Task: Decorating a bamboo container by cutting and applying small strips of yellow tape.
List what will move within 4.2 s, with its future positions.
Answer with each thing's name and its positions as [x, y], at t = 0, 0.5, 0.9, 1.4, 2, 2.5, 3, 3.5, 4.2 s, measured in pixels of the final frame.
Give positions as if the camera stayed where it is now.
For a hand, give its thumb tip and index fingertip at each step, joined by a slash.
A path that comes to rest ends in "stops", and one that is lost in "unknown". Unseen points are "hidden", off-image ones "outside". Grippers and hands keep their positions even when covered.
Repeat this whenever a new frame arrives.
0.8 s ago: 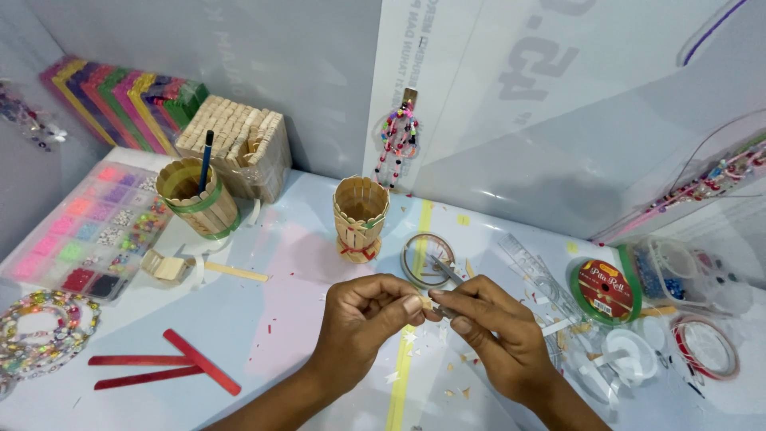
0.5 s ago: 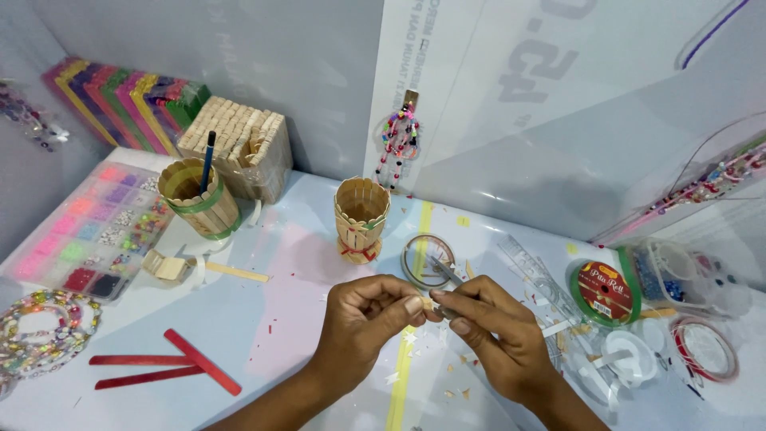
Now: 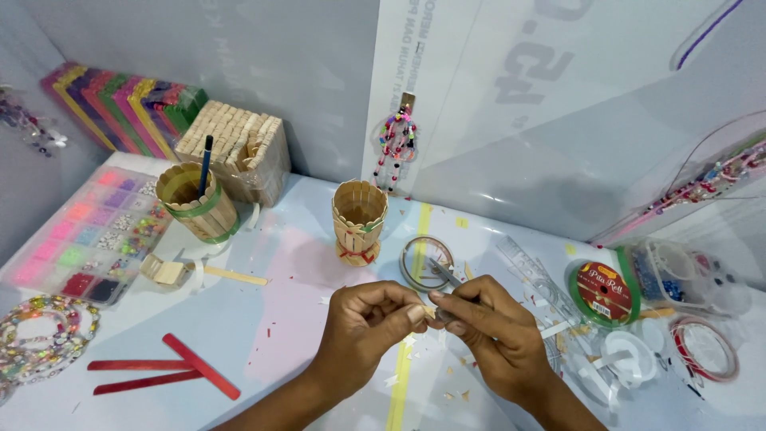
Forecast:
small pale wooden piece: [429, 312] [429, 314] [428, 311] [434, 312] [427, 307] [415, 287] [433, 306] [435, 311] [416, 296]
metal nail clipper: [445, 317] [447, 318] [448, 319] [490, 327] [496, 331] [484, 309] [491, 307] [484, 313] [465, 322]
left hand: [423, 312]/[425, 318] [423, 313]/[427, 320] [422, 311]/[426, 315] [430, 312]/[431, 316] [424, 307]/[421, 317] [395, 289]/[411, 291] [415, 309]/[429, 312] [421, 311]/[435, 320] [411, 302]/[410, 305]
right hand: [453, 323]/[441, 295] [451, 322]/[440, 295] [457, 326]/[439, 298] [446, 319]/[446, 310] [448, 321]/[450, 324] [448, 315]/[460, 328] [450, 309]/[440, 298] [444, 314]/[441, 315] [463, 335]/[489, 345]

